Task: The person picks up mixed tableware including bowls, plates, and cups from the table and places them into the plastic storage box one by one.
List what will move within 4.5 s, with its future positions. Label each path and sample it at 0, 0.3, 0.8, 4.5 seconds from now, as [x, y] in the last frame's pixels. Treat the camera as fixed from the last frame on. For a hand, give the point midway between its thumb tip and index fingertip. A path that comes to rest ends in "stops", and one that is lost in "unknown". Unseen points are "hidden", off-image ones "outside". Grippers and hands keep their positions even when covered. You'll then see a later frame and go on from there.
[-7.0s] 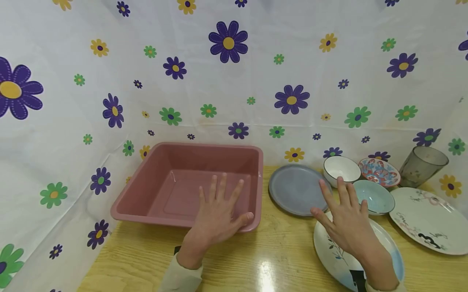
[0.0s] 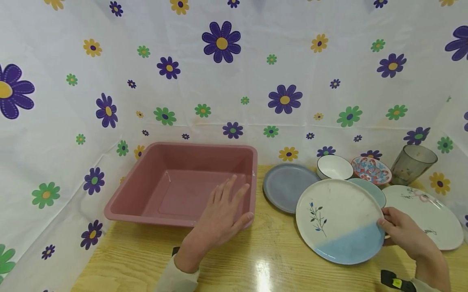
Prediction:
cream and blue plate with a flower sprig: [341, 221] [340, 217] [342, 210] [333, 209]
left hand: [243, 195] [248, 199] [260, 209] [280, 206]

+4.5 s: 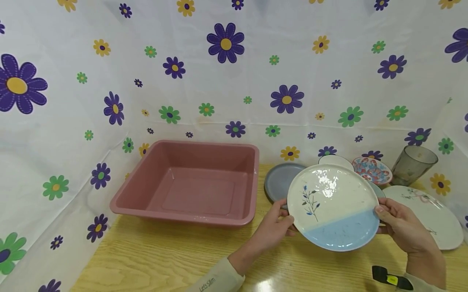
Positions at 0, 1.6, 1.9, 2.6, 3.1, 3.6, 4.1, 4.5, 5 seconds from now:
cream and blue plate with a flower sprig: [333, 207] [317, 196] [311, 190] [307, 193] [305, 194] [303, 193] [300, 190] [295, 187] [289, 186]
left hand: [280, 203] [267, 187] [263, 182] [260, 182] [258, 179] [256, 180] [253, 178] [249, 175] [245, 174]
right hand: [357, 200] [339, 192] [334, 187] [331, 188] [327, 187] [326, 186] [324, 180] [318, 178] [313, 176]

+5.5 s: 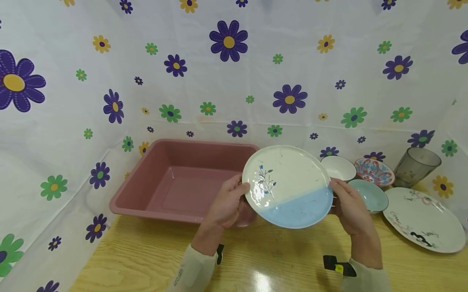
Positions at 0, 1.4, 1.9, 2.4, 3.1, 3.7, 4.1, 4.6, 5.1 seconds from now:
cream and blue plate with a flower sprig: [287, 187] [262, 171] [254, 167] [245, 162] [228, 156] [218, 155] [213, 155] [207, 155] [197, 156]
left hand: [242, 174] [219, 166] [213, 164] [205, 163] [191, 160] [183, 161] [179, 161] [175, 161] [166, 162]
right hand: [312, 177] [296, 182] [279, 188] [268, 194] [256, 197] [246, 200] [243, 203] stops

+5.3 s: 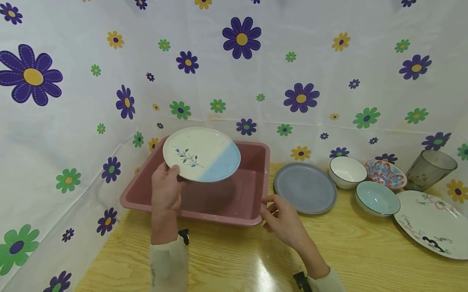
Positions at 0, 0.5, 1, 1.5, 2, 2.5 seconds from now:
cream and blue plate with a flower sprig: [202, 154] [194, 156] [191, 160] [188, 165] [187, 169] [186, 172]
left hand: [173, 159] [167, 160] [166, 164] [164, 168] [162, 170] [164, 172]

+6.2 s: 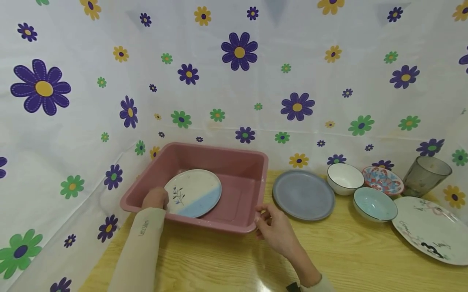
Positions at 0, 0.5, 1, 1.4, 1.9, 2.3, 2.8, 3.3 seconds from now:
right hand: [246, 209] [246, 209] [248, 207] [251, 205] [252, 204] [262, 199] [279, 194] [313, 194]

